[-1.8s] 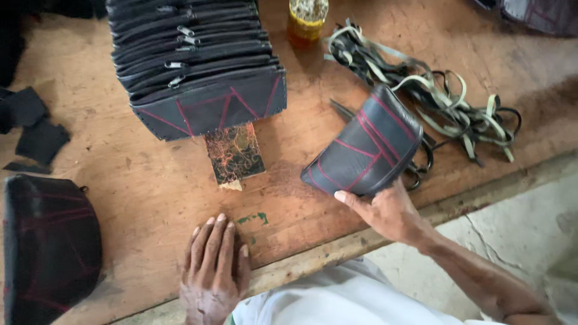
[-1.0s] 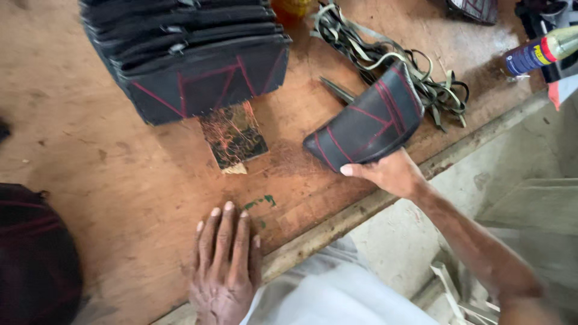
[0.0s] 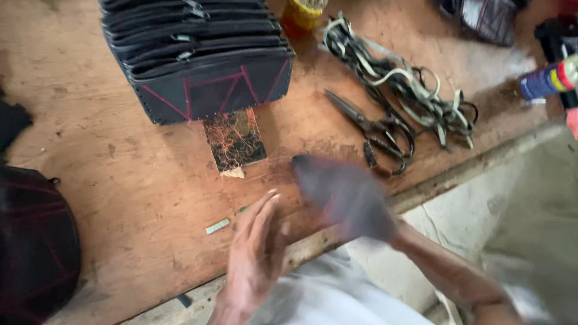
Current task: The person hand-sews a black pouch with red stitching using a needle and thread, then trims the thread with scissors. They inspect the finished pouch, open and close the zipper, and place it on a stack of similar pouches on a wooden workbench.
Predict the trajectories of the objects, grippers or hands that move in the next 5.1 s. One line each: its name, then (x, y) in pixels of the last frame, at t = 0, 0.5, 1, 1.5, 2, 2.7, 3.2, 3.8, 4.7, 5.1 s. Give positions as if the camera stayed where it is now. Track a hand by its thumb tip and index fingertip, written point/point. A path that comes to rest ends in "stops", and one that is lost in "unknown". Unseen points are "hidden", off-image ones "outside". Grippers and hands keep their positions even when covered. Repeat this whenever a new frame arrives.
black zip pouch with red stitching: (345, 196) (342, 165) (342, 162) (328, 164) (336, 165) (352, 163) (358, 166) (353, 175) (339, 172) (333, 161)
left hand: (284, 228)/(274, 197) (340, 222)/(305, 181) (275, 228)/(257, 194) (272, 225)/(260, 197) (275, 224)/(268, 197) (280, 225)/(274, 201) (281, 229)/(275, 206) (278, 231)/(272, 202) (285, 226)/(278, 198) (339, 218)/(349, 195)
right hand: (330, 188)/(329, 179) (370, 205)/(354, 193) (340, 184)/(340, 168) (332, 185)/(328, 176) (332, 188)/(325, 170) (365, 177)/(349, 155) (357, 170)/(344, 153) (345, 182)/(341, 171) (347, 172)/(335, 158) (372, 212)/(361, 192)

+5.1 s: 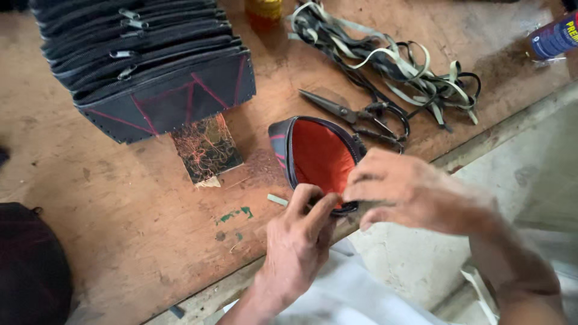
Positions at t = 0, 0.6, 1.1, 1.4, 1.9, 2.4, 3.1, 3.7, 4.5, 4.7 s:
black zip pouch with red stitching: (316, 162) (315, 166) (321, 176) (307, 187) (289, 183) (286, 182) (271, 178) (243, 167) (251, 171) (250, 171)
left hand: (330, 221)/(337, 198) (338, 220)/(344, 200) (319, 254)/(318, 231) (300, 242)/(283, 225) (270, 237)/(258, 226) (271, 230)/(261, 221) (266, 223)/(255, 193) (252, 221)/(236, 193) (256, 219)/(242, 194) (253, 217)/(245, 196)
right hand: (362, 215)/(347, 195) (361, 211)/(354, 201) (343, 230)/(349, 219) (312, 240)/(315, 229) (283, 226)/(289, 220) (277, 218)/(284, 211) (295, 206)/(288, 166) (281, 232)/(283, 217) (288, 231)/(288, 219) (286, 231)/(287, 222)

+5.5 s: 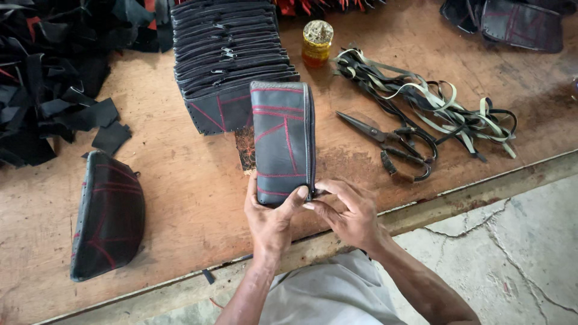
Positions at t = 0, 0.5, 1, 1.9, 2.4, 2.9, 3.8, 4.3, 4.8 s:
black zip pouch with red stitching: (283, 143) (307, 157) (292, 190) (292, 185) (294, 184) (298, 186) (297, 192) (317, 177) (326, 173)
left hand: (302, 189)/(278, 168) (299, 209)/(274, 167) (278, 208)/(265, 182) (283, 189)/(279, 167) (281, 176)/(278, 169) (278, 206)/(246, 172) (289, 191)/(286, 179) (308, 180)/(298, 166) (324, 167)/(320, 155)
right hand: (310, 208)/(318, 184) (327, 185)/(326, 167) (314, 212)/(300, 158) (300, 183)/(292, 157) (294, 173)/(295, 152) (319, 226)/(298, 165) (312, 198)/(296, 163) (336, 174)/(326, 148) (332, 170)/(328, 155)

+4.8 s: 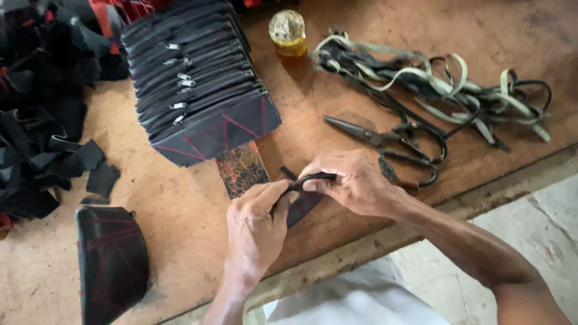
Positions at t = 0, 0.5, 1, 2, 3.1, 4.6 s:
black zip pouch with red stitching: (300, 197) (264, 206) (253, 229) (231, 269) (245, 269) (254, 270)
left hand: (295, 193)/(289, 180) (261, 231)/(243, 195) (256, 243)/(229, 184) (230, 249)/(210, 199) (260, 304)/(214, 259) (253, 296)/(226, 237)
right hand: (307, 191)/(301, 174) (293, 195)/(277, 166) (261, 188)/(243, 163) (233, 245)/(219, 203) (281, 293)/(249, 266) (259, 291)/(241, 244)

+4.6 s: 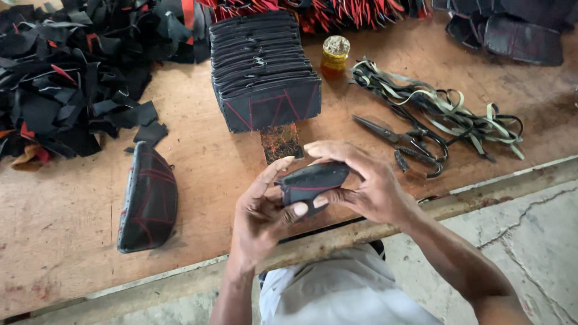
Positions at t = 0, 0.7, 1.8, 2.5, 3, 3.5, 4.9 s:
black zip pouch with red stitching: (312, 184) (293, 183) (287, 183) (294, 196) (288, 184) (282, 166) (256, 202)
left hand: (304, 209)/(289, 160) (278, 175)/(271, 147) (284, 216)/(248, 166) (294, 217)/(285, 186) (283, 206)/(267, 174) (271, 176)/(264, 159) (215, 200)/(207, 180)
right hand: (313, 201)/(314, 154) (296, 175)/(292, 137) (302, 200)/(291, 136) (306, 215)/(298, 175) (297, 203)/(292, 155) (295, 169)/(288, 145) (315, 196)/(296, 181)

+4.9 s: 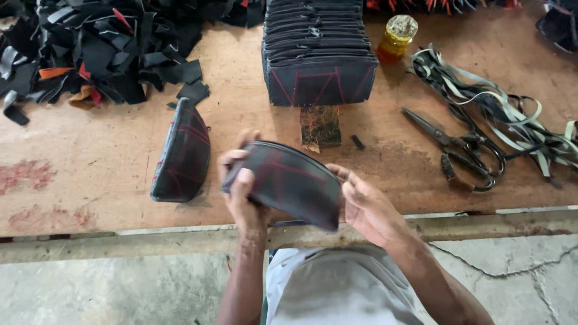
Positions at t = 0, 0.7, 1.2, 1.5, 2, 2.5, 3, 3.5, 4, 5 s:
black zip pouch with red stitching: (287, 184) (311, 176) (298, 176) (296, 190) (281, 174) (256, 170) (243, 190) (231, 194) (229, 185) (217, 160)
black zip pouch with red stitching: (182, 153) (191, 160) (226, 175) (234, 188) (223, 183) (192, 177) (190, 175) (201, 159) stops
left hand: (249, 175)/(244, 153) (180, 177)/(178, 171) (249, 212)/(239, 181) (258, 210)/(249, 185) (247, 195)/(228, 172) (220, 191)/(197, 170) (200, 190)/(176, 150) (266, 223)/(259, 192) (267, 216)/(261, 194) (223, 155)/(203, 130)
right hand: (348, 189)/(329, 170) (336, 186)/(342, 157) (322, 180)/(331, 139) (303, 211)/(308, 130) (298, 166)/(295, 138) (281, 181)/(280, 138) (274, 175)/(259, 156) (275, 194)/(265, 187) (265, 172)/(250, 157) (276, 160)/(270, 137)

